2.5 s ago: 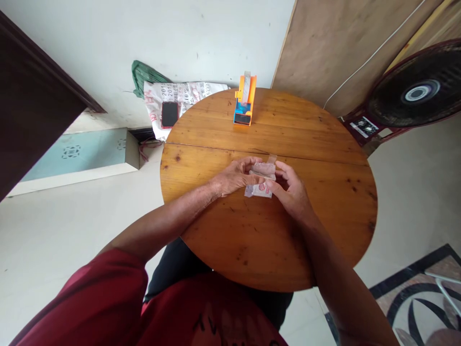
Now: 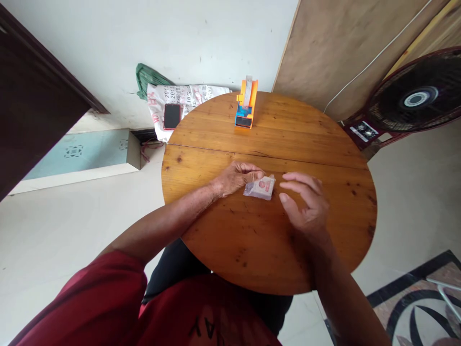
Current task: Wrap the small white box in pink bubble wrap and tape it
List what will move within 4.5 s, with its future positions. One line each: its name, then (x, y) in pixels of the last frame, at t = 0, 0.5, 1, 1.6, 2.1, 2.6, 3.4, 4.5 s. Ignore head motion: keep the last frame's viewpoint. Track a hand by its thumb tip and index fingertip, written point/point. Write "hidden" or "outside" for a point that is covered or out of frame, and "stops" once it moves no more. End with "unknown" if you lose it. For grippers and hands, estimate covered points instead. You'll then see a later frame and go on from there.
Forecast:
left hand: (268, 174)/(266, 179) (268, 175)/(266, 180) (260, 164)/(259, 167) (266, 184)/(267, 173) (265, 186)/(267, 169) (263, 187)/(267, 159) (265, 183)/(267, 179) (267, 183)/(265, 180)
right hand: (280, 196)/(278, 187) (262, 195)/(271, 169) (264, 199)/(273, 168) (267, 184)/(268, 172) (276, 177)/(275, 166) (270, 166)/(268, 169) (268, 180)/(261, 184) (263, 195)/(266, 173)

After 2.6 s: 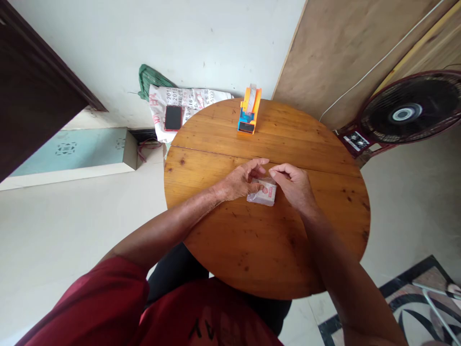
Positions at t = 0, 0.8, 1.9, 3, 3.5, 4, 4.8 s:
left hand: (266, 191)/(270, 165) (268, 188)/(270, 184) (270, 187)/(267, 185) (267, 184)/(268, 180) (267, 185)/(266, 177) (271, 183)/(269, 184) (263, 177)/(263, 171)
right hand: (273, 172)/(270, 174) (271, 185)/(264, 189) (265, 199)/(269, 178) (263, 204)/(268, 181) (262, 203)/(274, 173) (263, 202)/(272, 174) (261, 204)/(272, 177)

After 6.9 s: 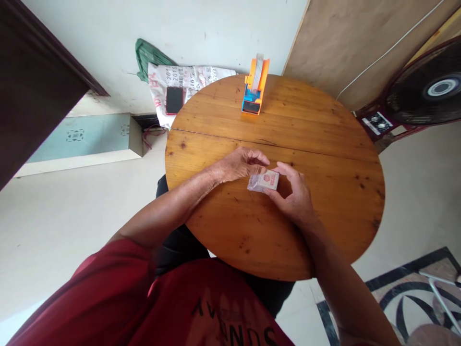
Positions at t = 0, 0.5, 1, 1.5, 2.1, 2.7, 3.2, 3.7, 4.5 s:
pink bubble wrap sheet: (264, 181) (264, 182) (264, 181) (262, 181) (263, 181) (270, 181) (273, 180) (276, 189) (265, 182)
left hand: (270, 172)/(269, 167) (266, 160)/(264, 158) (263, 164)/(266, 164) (262, 180)/(272, 168) (263, 182)/(273, 171) (271, 187)/(274, 160) (272, 195)/(284, 157) (279, 186)/(287, 174) (279, 173)/(270, 171)
right hand: (264, 189)/(276, 163) (292, 181)/(286, 178) (274, 174)/(271, 177) (270, 179)/(269, 180) (274, 173)/(271, 178) (284, 168)/(281, 173) (304, 162)/(298, 166) (324, 153)/(312, 162) (316, 155)/(304, 165)

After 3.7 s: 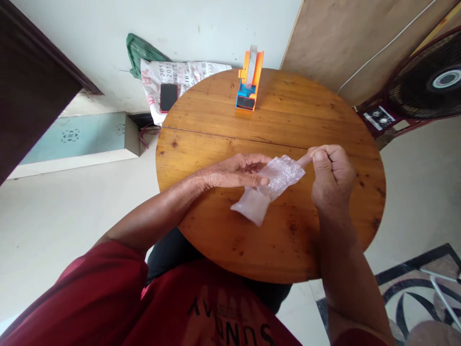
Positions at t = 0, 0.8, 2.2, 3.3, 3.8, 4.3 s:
pink bubble wrap sheet: (269, 188) (258, 181) (272, 173) (269, 161) (272, 162) (269, 167)
left hand: (272, 186)/(281, 172) (273, 171)/(264, 169) unknown
right hand: (320, 150)/(307, 160) (311, 152)/(299, 163) (292, 152)/(283, 158) (306, 150)/(306, 149) (302, 152)/(305, 150) (303, 153)/(306, 148)

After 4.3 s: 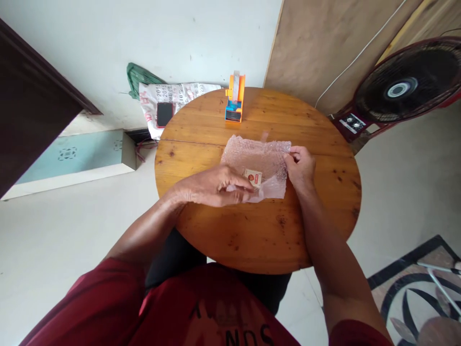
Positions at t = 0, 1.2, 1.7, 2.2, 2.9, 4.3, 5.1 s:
small white box: (252, 179) (252, 179) (252, 179) (247, 183) (266, 171) (327, 187) (327, 187)
pink bubble wrap sheet: (256, 168) (249, 183) (249, 181) (241, 175) (247, 182) (242, 177) (249, 185)
left hand: (248, 198)/(251, 202) (260, 219)/(255, 220) (264, 226)/(282, 217) (267, 219)/(285, 217) (263, 225)/(282, 216) (264, 210)/(267, 190) (260, 190)/(261, 168)
right hand: (285, 155)/(288, 151) (284, 156)/(286, 150) (286, 162)/(287, 155) (242, 197)/(233, 173) (265, 180)/(265, 166) (260, 197)/(252, 184) (264, 172)/(265, 158)

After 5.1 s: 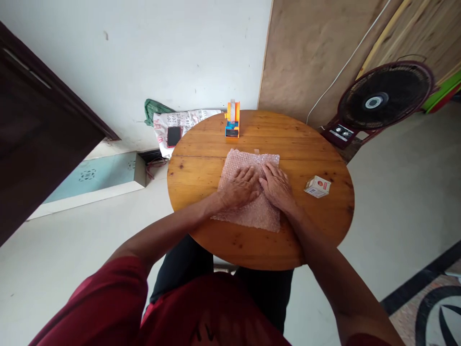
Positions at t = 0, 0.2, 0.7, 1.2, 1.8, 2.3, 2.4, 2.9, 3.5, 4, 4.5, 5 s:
small white box: (318, 186) (318, 186) (318, 186) (318, 186) (318, 186) (318, 186) (318, 186) (318, 186) (318, 186) (320, 182) (234, 183) (259, 179)
left hand: (258, 193)/(258, 174) (254, 196)/(246, 172) (252, 192)/(251, 176) (254, 195)/(250, 174) (254, 196)/(250, 174) (242, 188)/(241, 171) (239, 187)/(237, 171) (255, 212)/(259, 191) stops
right hand: (261, 177)/(262, 165) (260, 178)/(267, 163) (265, 175)/(269, 163) (259, 177)/(262, 163) (260, 177)/(262, 163) (266, 175)/(268, 164) (267, 175)/(270, 164) (268, 175)/(271, 164) (298, 182)/(303, 165) (306, 186)/(310, 175) (227, 186)/(230, 177) (254, 184)/(255, 174)

